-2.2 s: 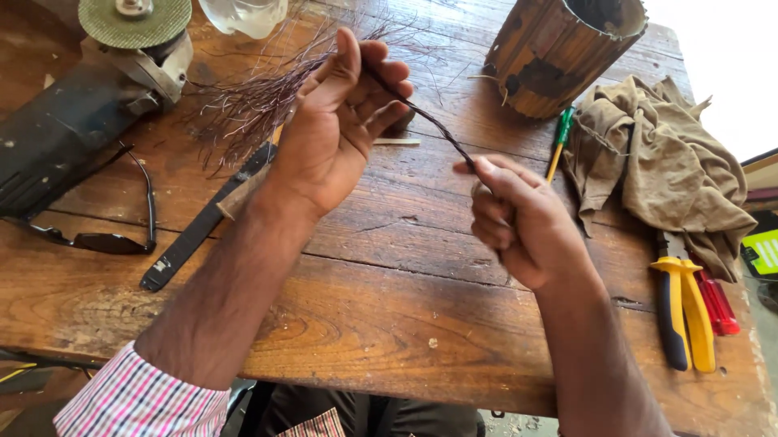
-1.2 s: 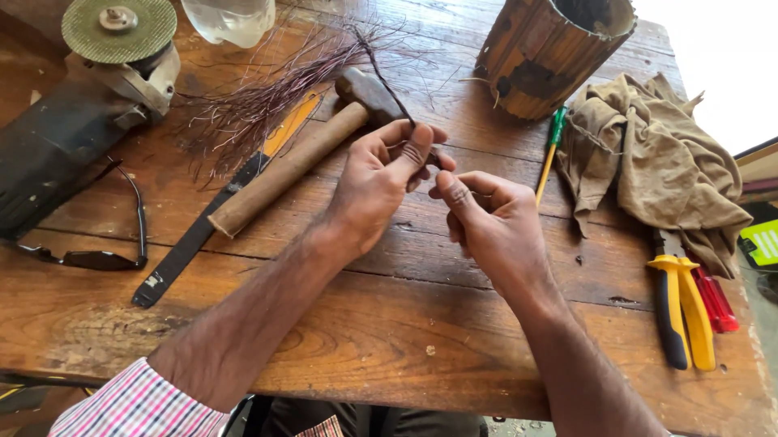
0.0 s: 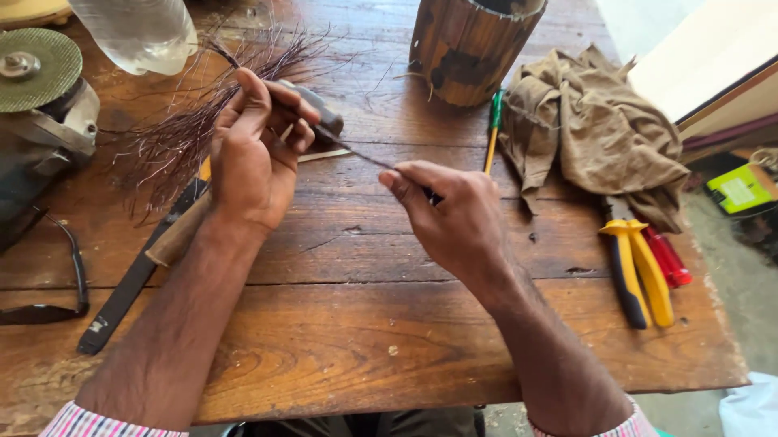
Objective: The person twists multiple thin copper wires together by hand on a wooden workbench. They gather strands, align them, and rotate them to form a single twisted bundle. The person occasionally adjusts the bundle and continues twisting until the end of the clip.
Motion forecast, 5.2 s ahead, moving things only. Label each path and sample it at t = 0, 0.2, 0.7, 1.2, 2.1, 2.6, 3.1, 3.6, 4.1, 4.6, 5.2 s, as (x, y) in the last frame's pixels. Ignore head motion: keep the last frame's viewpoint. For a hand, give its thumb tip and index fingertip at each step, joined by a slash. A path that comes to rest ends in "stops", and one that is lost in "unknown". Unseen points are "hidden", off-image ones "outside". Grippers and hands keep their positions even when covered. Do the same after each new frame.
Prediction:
twisted dark copper wire bundle: (328, 137) (335, 129) (374, 82) (434, 60) (336, 130) (343, 127) (345, 120) (343, 116) (344, 119) (478, 82) (433, 102)
few thin copper wire strands: hidden hidden hidden hidden hidden hidden hidden hidden (101, 76) (148, 12) (399, 185)
left hand: (251, 73)/(288, 95) (257, 89)/(296, 102) (356, 113)/(364, 99) (409, 142)/(394, 133) (218, 78)/(217, 73) (250, 125)/(246, 79) (276, 126)/(246, 108) (225, 116)/(225, 113) (200, 62)/(196, 51) (165, 42)/(169, 9) (390, 187)/(404, 190)
right hand: (386, 178)/(391, 177) (394, 169)/(401, 168) (425, 150)/(433, 139) (460, 121)/(474, 119) (401, 185)/(408, 175) (403, 182)/(410, 173) (405, 178)/(413, 172) (405, 179)/(412, 174) (403, 179)/(411, 174) (455, 158)/(446, 151) (446, 158)/(423, 149)

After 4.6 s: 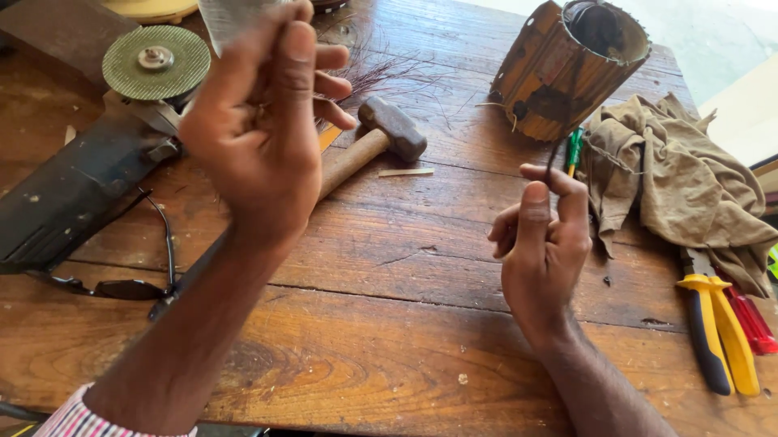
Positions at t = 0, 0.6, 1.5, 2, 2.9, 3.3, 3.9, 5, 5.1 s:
twisted dark copper wire bundle: (568, 119) (517, 133) (460, 159) (423, 159) (463, 139) (425, 149) (421, 157) (425, 143) (440, 139)
few thin copper wire strands: (298, 24) (471, 210) (453, 216) (434, 222) (451, 217) (444, 219) (438, 222) (449, 219) (455, 215)
left hand: (308, 52)/(313, 23) (464, 211)/(473, 215) (449, 171)/(452, 168) (417, 151)/(421, 154) (448, 188)/(454, 181) (416, 154)/(422, 145) (401, 151)/(414, 137) (376, 115)/(386, 124) (381, 122)/(389, 128)
right hand: (533, 190)/(521, 182) (522, 189)/(498, 177) (459, 222)/(454, 225) (443, 231)/(440, 236) (451, 223)/(458, 210) (445, 227)/(446, 224) (438, 232)/(443, 228) (447, 223)/(448, 223) (454, 220)/(453, 219)

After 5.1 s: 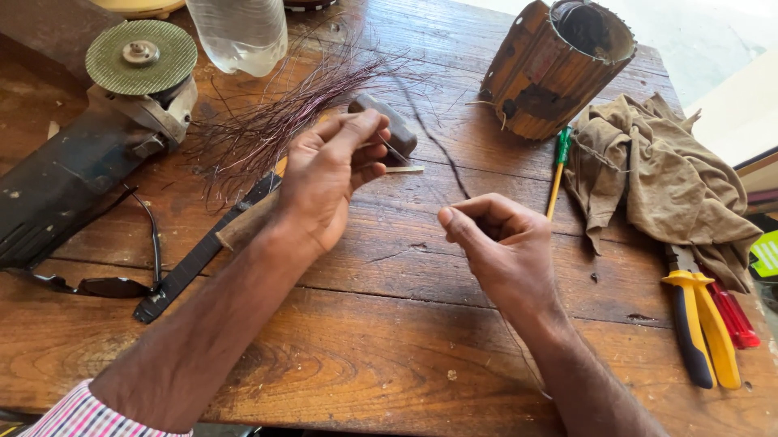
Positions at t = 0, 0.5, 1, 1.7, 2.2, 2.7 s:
twisted dark copper wire bundle: (430, 137) (434, 140) (444, 143) (440, 141) (435, 143) (380, 174)
few thin copper wire strands: (445, 212) (443, 211) (451, 208) (445, 209) (441, 208) (411, 229)
left hand: (371, 119)/(379, 126) (386, 131)/(395, 138) (400, 142)/(412, 137) (415, 164)/(414, 134) (390, 145)/(401, 148) (345, 125)/(340, 111)
right hand: (445, 217)/(444, 217) (444, 215)/(442, 216) (450, 212)/(448, 213) (446, 215)/(445, 212) (442, 215)/(439, 210) (418, 234)/(406, 233)

